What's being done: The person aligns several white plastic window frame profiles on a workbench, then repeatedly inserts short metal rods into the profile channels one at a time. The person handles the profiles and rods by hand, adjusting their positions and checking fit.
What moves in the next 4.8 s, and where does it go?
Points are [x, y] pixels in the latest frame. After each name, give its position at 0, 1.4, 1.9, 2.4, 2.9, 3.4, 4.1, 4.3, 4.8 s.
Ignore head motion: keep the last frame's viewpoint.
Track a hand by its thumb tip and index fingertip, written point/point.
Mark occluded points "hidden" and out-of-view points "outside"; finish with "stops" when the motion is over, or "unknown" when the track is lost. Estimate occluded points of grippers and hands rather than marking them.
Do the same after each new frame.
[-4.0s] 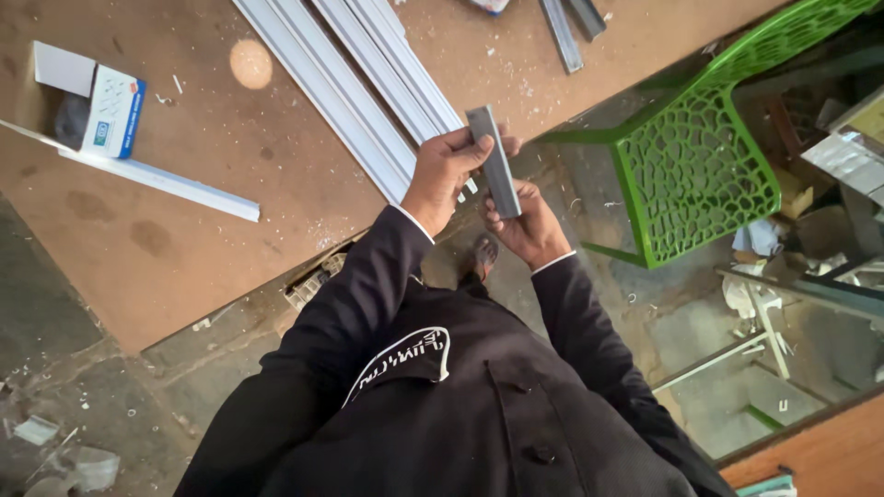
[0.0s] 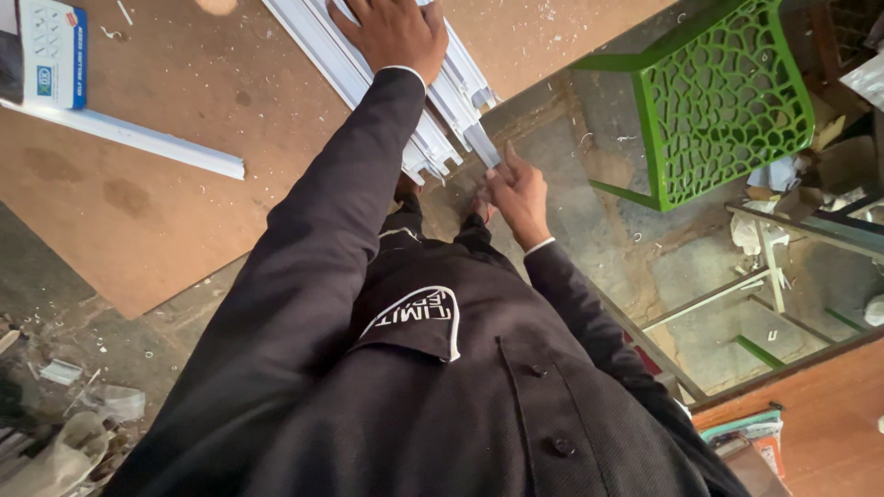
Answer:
short grey metal rod: hidden outside outside outside [555, 12] [543, 55] outside [567, 71] outside
right hand: [492, 175]/[497, 160] [578, 47]/[583, 43] outside [564, 10]/[557, 9] [549, 47]/[542, 34] [545, 87]/[560, 73] [606, 62]/[642, 35] [559, 119]/[586, 77] [605, 53]/[647, 23]

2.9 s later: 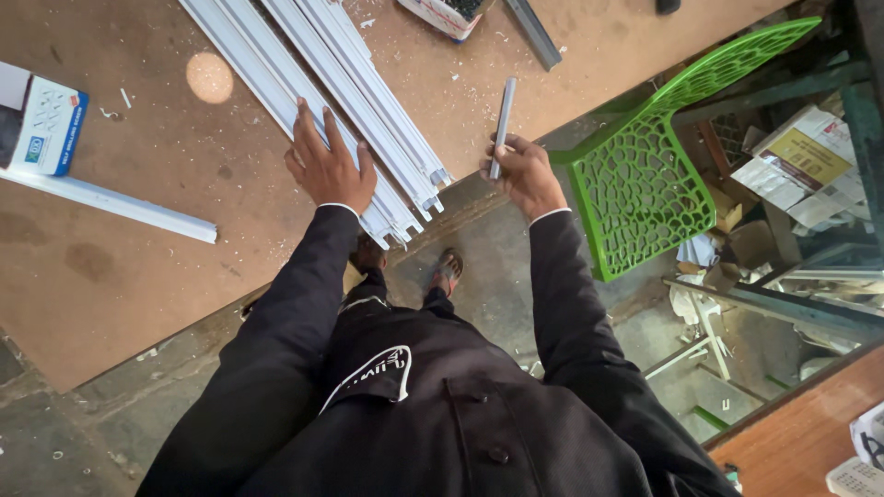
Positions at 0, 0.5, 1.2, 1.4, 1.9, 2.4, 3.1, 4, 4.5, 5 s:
short grey metal rod: [503, 127] [495, 155] [581, 126] [514, 170] [584, 116] [512, 185] [427, 247] [420, 248] [415, 245] [412, 242]
right hand: [499, 151]/[494, 140] [497, 179]/[510, 168] [545, 166]/[572, 149] [510, 206]/[531, 174] [544, 159]/[575, 140] [502, 211]/[528, 189] [442, 256]/[439, 275] [435, 262]/[436, 274] [427, 255]/[427, 262] [419, 246]/[423, 248]

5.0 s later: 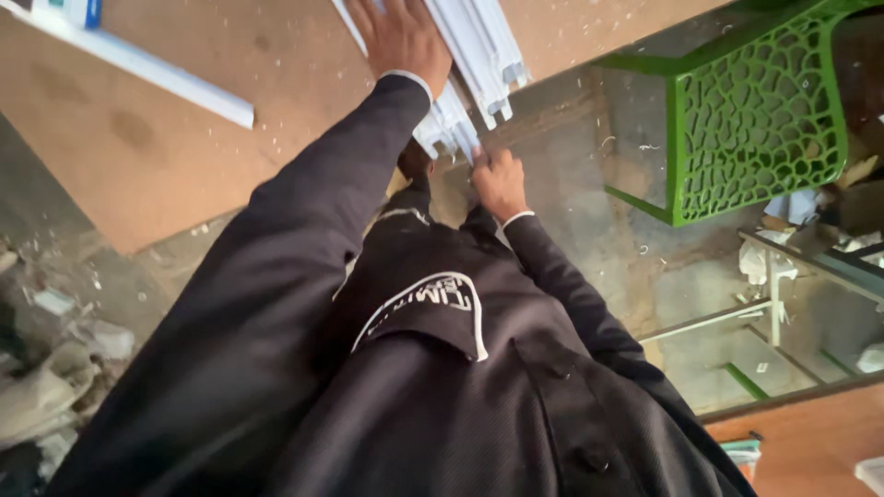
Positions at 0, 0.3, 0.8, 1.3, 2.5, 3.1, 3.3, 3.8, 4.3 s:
short grey metal rod: hidden hidden hidden hidden hidden outside outside outside [580, 117]
left hand: [420, 10]/outside [422, 20]/outside [427, 27]/outside [430, 31]/outside [447, 2]/outside [432, 19]/outside [419, 11]/outside outside outside
right hand: [476, 151]/[479, 155] [472, 141]/[476, 149] [483, 184]/[498, 164] [495, 184]/[506, 174] [561, 96]/[578, 97] outside outside [696, 8]/[675, 17] [613, 120]/[588, 124]

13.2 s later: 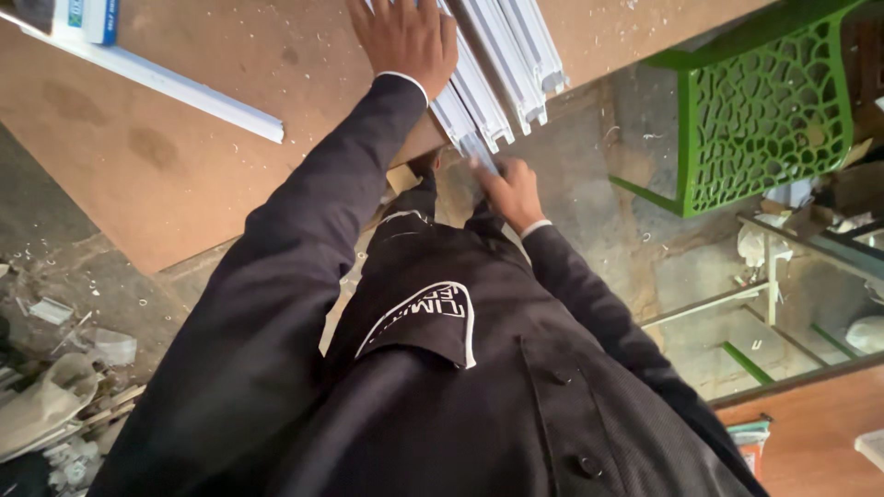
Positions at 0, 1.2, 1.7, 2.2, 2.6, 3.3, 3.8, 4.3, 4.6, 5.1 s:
short grey metal rod: [481, 156] [483, 170] [478, 168] [480, 171] [478, 174] [468, 182] [467, 178] [464, 176] stops
white plastic window frame profile: [447, 110] hidden hidden [441, 110] [424, 96] [388, 37] [419, 89] [426, 112] [430, 116] [424, 113]
white plastic window frame profile: [479, 94] [479, 94] [479, 94] [479, 94] [462, 79] [470, 76] stops
right hand: [476, 165]/[488, 172] [503, 202]/[505, 203] [498, 201]/[504, 207] [506, 205]/[505, 202] [498, 211]/[502, 196] [482, 217]/[487, 198] [482, 209]/[491, 196] [477, 200]/[507, 200] stops

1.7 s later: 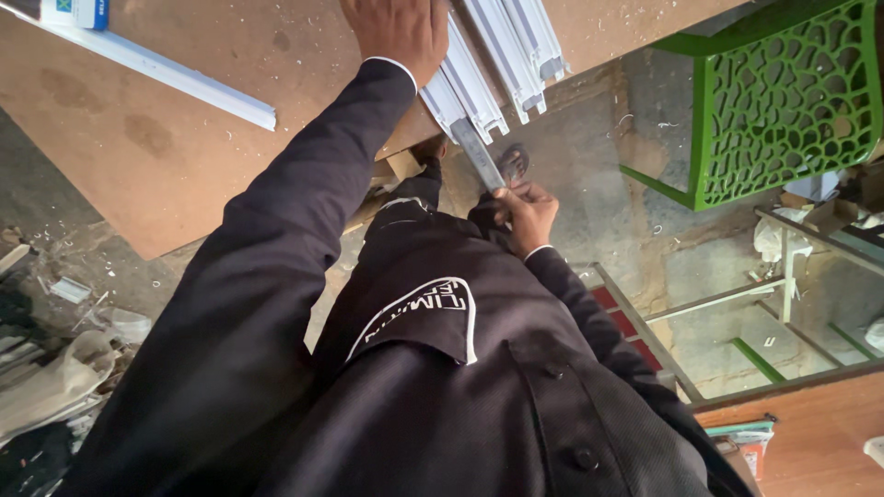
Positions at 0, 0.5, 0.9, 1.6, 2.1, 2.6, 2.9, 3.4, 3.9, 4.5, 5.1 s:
short grey metal rod: [479, 156] [482, 159] [478, 162] [469, 169] [468, 165] [464, 164] [463, 162] [459, 160] [457, 158] [446, 152] [435, 145]
white plastic window frame profile: hidden [439, 96] [421, 81] [381, 20] [416, 74] [424, 99] [429, 103] [422, 100] [416, 88] [369, 24] [373, 43]
white plastic window frame profile: [472, 86] [472, 86] [457, 61] [452, 50] stops
right hand: [500, 190]/[507, 195] [508, 193]/[508, 190] [500, 199]/[505, 184] [483, 205]/[488, 186] [484, 198]/[493, 184] [478, 188]/[509, 188] [477, 187]/[509, 190] [475, 185]/[505, 189] [471, 184]/[498, 186] [467, 184]/[503, 184] [452, 170]/[462, 156]

